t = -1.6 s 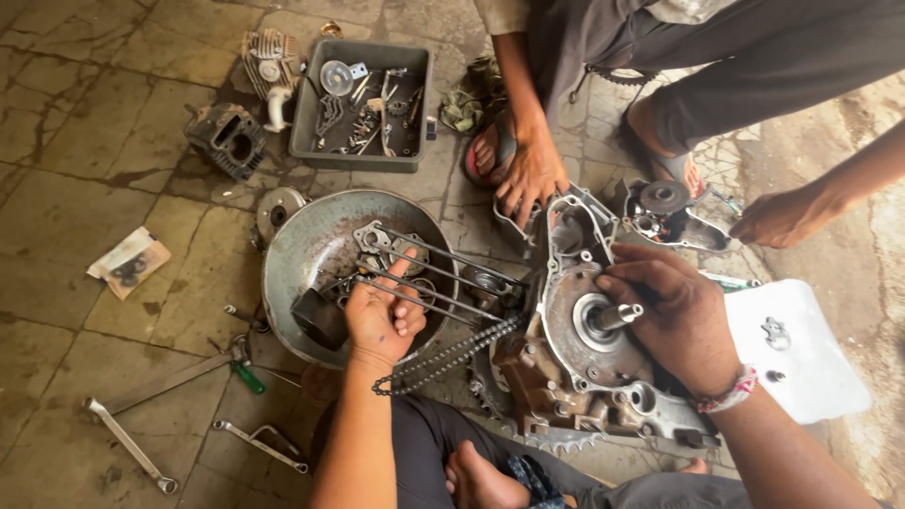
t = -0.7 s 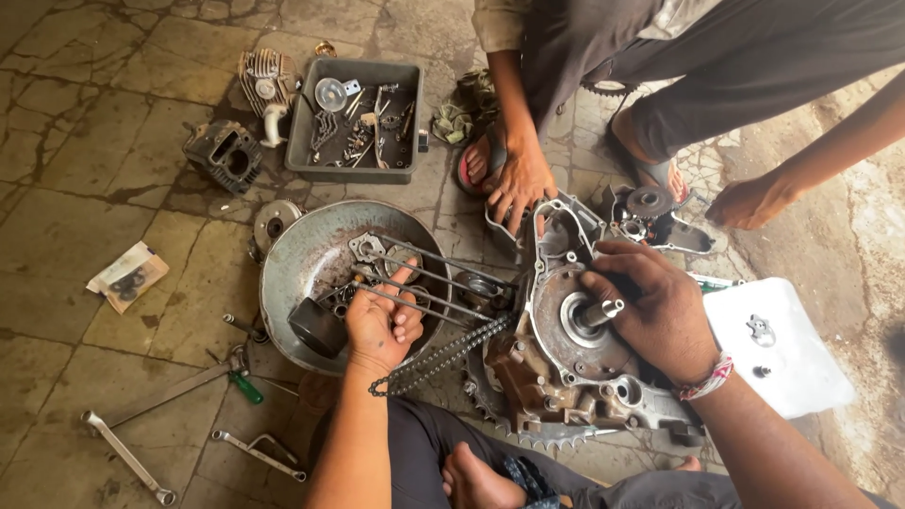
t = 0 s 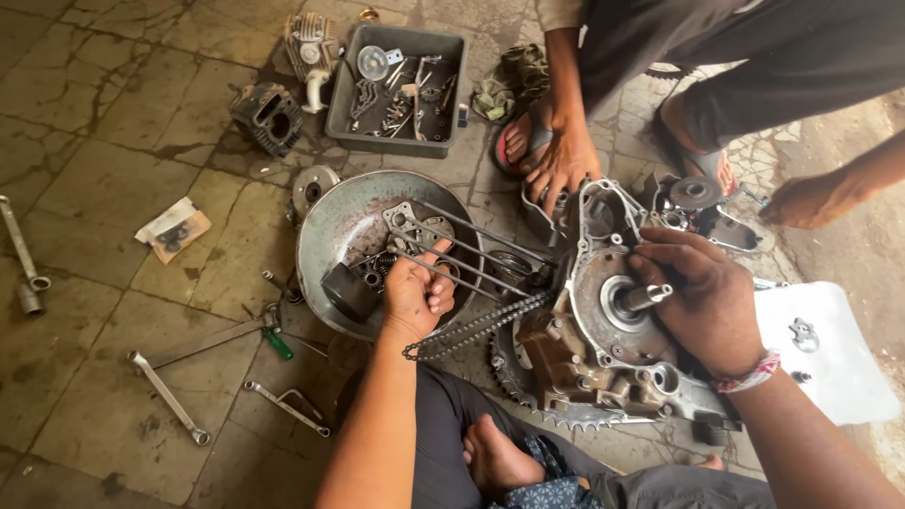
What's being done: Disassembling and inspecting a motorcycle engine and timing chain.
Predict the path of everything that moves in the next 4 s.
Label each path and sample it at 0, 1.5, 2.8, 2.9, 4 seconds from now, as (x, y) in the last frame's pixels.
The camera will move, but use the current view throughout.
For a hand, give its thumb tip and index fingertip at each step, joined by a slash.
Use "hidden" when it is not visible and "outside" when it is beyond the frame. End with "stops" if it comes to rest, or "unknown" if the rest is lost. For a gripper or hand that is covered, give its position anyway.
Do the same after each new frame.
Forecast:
green-handled screwdriver: (276, 342) (276, 342) (276, 342) (276, 342) (447, 340)
left hand: (419, 257)/(450, 241) (495, 322)/(486, 318) (264, 352)/(256, 359) (273, 341)/(256, 355) (452, 364)/(420, 326)
right hand: (631, 264)/(639, 253) (631, 253)/(648, 250) (626, 252)/(642, 245) (627, 248)/(636, 238) (633, 243)/(641, 242)

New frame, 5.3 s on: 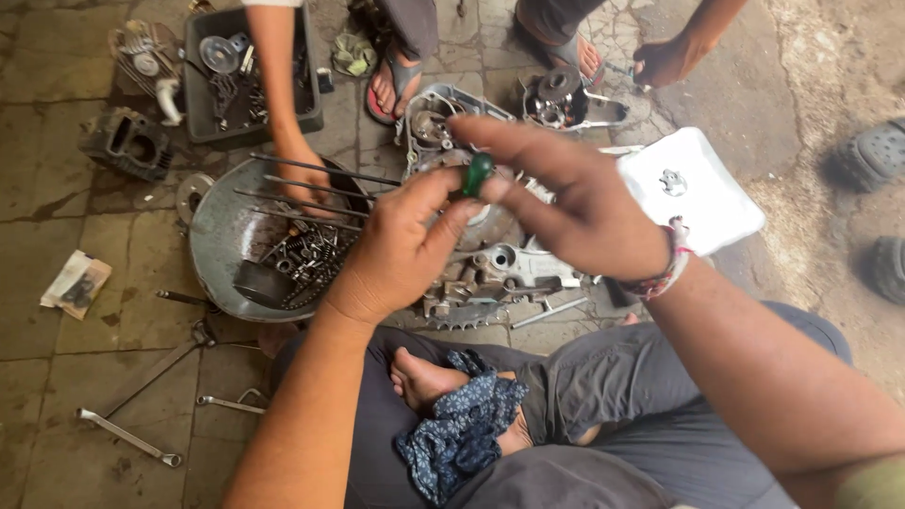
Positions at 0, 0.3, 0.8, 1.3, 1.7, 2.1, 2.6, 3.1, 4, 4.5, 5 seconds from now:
green-handled screwdriver: (477, 177) (489, 168) (486, 177) (476, 173) (468, 187) (462, 187) (524, 88) (505, 88) (487, 80) (488, 77) (502, 72)
left hand: (473, 203)/(477, 172) (477, 222)/(464, 203) (485, 220)/(476, 192) (486, 210)/(480, 199) (506, 260)/(463, 228) (502, 259)/(458, 231) (497, 258)/(459, 238) (501, 261)/(463, 244) stops
right hand: (506, 176)/(492, 105) (461, 188)/(483, 150) (456, 196)/(468, 159) (465, 201)/(454, 160) (477, 211)/(453, 164) (463, 194)/(453, 151) (538, 78)/(528, 29) (502, 98)/(487, 49) (456, 99)/(459, 48) (462, 94)/(462, 46) (484, 95)/(480, 42)

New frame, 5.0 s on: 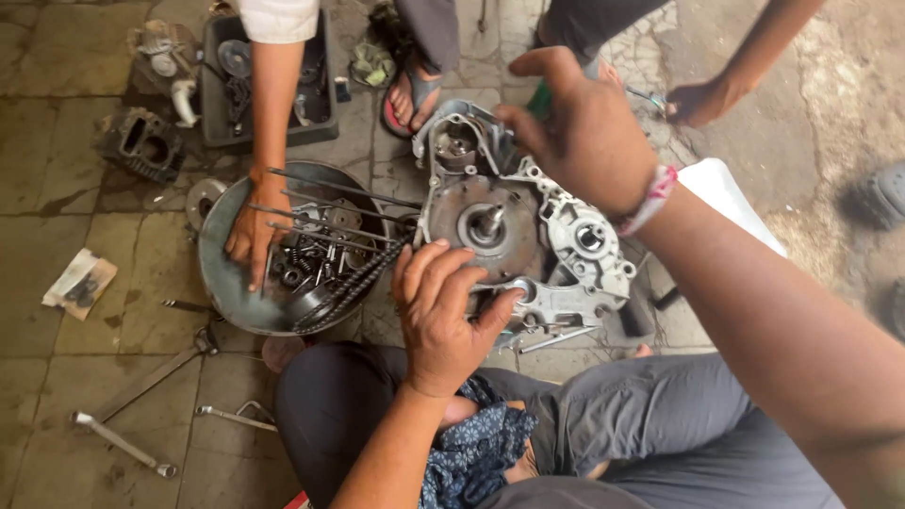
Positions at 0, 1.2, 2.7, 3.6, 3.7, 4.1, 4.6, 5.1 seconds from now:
green-handled screwdriver: (539, 102) (481, 122) (518, 98) (312, 381) (257, 397) (246, 393) (226, 417) (205, 428)
blue patterned rag: (477, 445) (477, 445) (477, 445) (477, 445) (477, 445) (472, 471) (489, 429) (461, 438)
left hand: (518, 292)/(483, 276) (517, 291)/(479, 277) (507, 286)/(475, 278) (320, 410)/(314, 414) (270, 418)/(269, 421) (257, 414)/(246, 412) (244, 439)/(237, 438) (238, 339)/(205, 330)
right hand: (516, 121)/(515, 67) (477, 146)/(466, 91) (492, 117)/(513, 63) (487, 459)/(478, 424) (462, 468)/(449, 432) (462, 478)/(464, 458) (486, 410)/(490, 401) (468, 490)/(458, 482)

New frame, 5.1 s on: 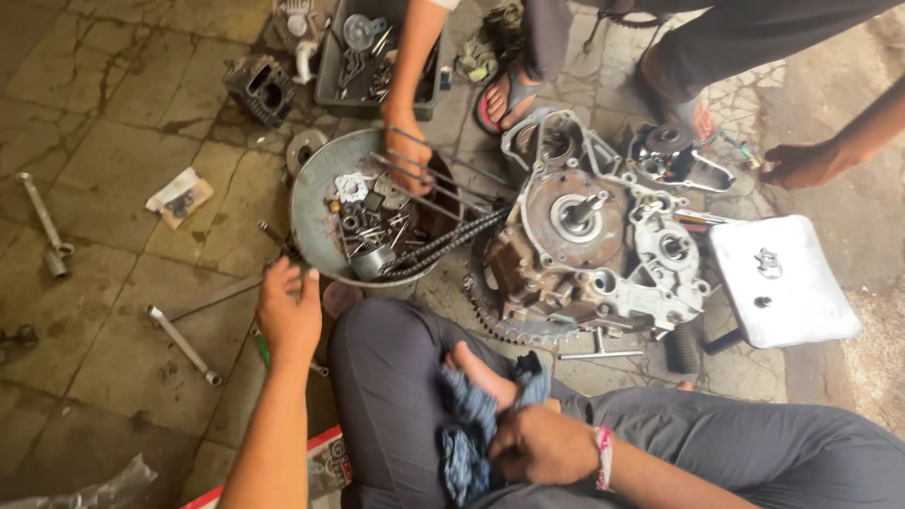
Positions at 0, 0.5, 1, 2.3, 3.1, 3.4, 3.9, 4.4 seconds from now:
blue patterned rag: (484, 424) (469, 430) (465, 430) (539, 405) (581, 405) (607, 390) (604, 388) (583, 403)
left hand: (313, 274)/(285, 260) outside (351, 315)/(316, 288) (539, 466)/(514, 370) (356, 346)/(296, 332) (323, 344)/(277, 333) (350, 376)/(371, 349) (361, 287)/(354, 266)
right hand: (503, 459)/(493, 450) (489, 473)/(490, 467) (488, 478)/(478, 447) (575, 395)/(559, 387) (595, 367)/(597, 366) (605, 359)/(606, 357) (614, 361)/(617, 357) (585, 374)/(588, 372)

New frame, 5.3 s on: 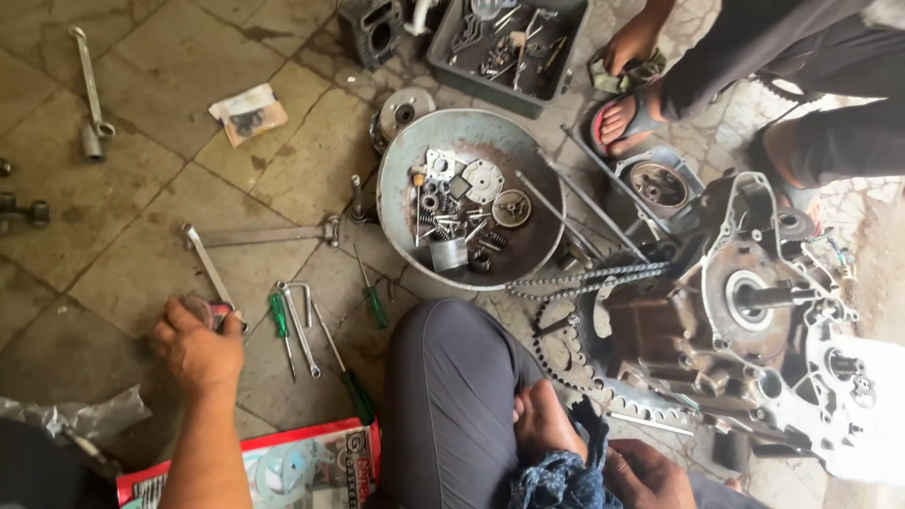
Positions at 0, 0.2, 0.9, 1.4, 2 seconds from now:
round metal basin of parts: (471, 199) (471, 199) (478, 191) (519, 183) (536, 167)
left hand: (238, 314)/(162, 299) (224, 316)/(160, 303) (421, 243)/(425, 236) (461, 215)/(456, 209) (489, 206)/(492, 204)

